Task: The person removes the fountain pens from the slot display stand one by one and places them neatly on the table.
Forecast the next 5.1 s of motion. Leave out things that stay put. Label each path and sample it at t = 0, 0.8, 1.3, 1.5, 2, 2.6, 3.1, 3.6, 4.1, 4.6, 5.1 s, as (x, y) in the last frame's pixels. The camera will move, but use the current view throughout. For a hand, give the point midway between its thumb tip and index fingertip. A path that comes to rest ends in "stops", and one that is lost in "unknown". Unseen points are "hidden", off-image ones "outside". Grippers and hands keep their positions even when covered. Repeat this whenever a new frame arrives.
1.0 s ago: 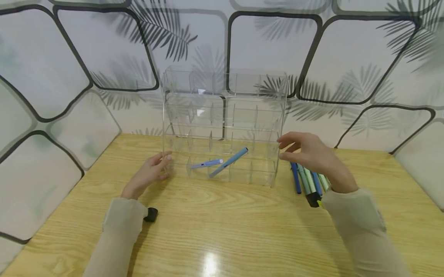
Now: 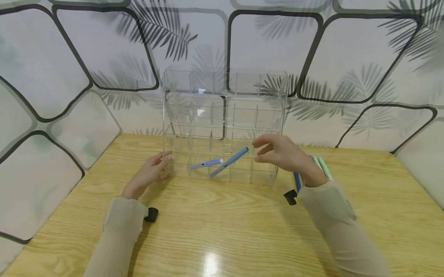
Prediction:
steel blue fountain pen: (230, 162) (230, 162) (230, 165) (229, 166) (230, 165) (244, 158) (256, 155) (267, 156) (281, 157) (294, 159) (309, 160)
right hand: (253, 151) (246, 154) (237, 163) (233, 166) (235, 162) (248, 156) (260, 154) (273, 154) (288, 151) (301, 147) (312, 151)

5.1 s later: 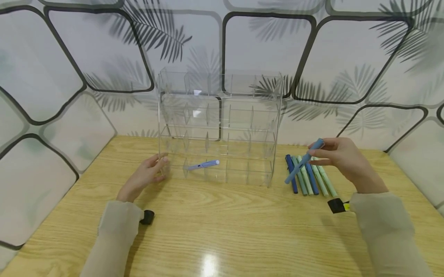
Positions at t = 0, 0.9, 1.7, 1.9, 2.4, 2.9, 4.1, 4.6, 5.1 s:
steel blue fountain pen: (304, 161) (330, 170) (342, 179) (338, 178) (332, 178) stops
right hand: (307, 151) (321, 155) (332, 162) unknown

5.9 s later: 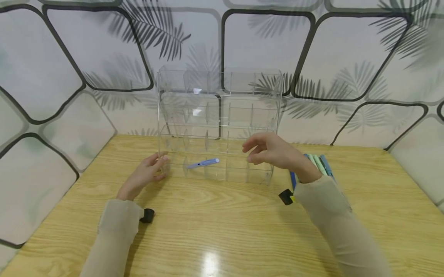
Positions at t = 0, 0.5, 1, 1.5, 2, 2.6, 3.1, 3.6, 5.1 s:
lavender fountain pen: (203, 163) (203, 163) (203, 163) (202, 164) (203, 164) (211, 159) (226, 156) (242, 160) (300, 150)
right hand: (244, 154) (225, 161) (213, 164) (204, 166) (204, 163) (213, 160) (231, 154) (248, 158) (302, 146)

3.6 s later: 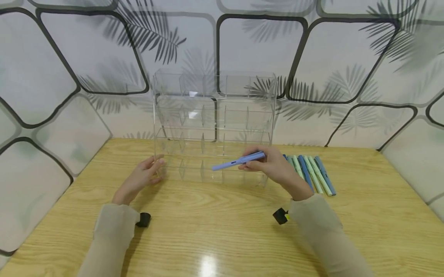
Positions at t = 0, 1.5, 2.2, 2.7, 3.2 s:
lavender fountain pen: (239, 162) (295, 152) (310, 150) (320, 152) (326, 158)
right hand: (244, 160) (297, 147) (307, 139) (317, 138) (321, 140)

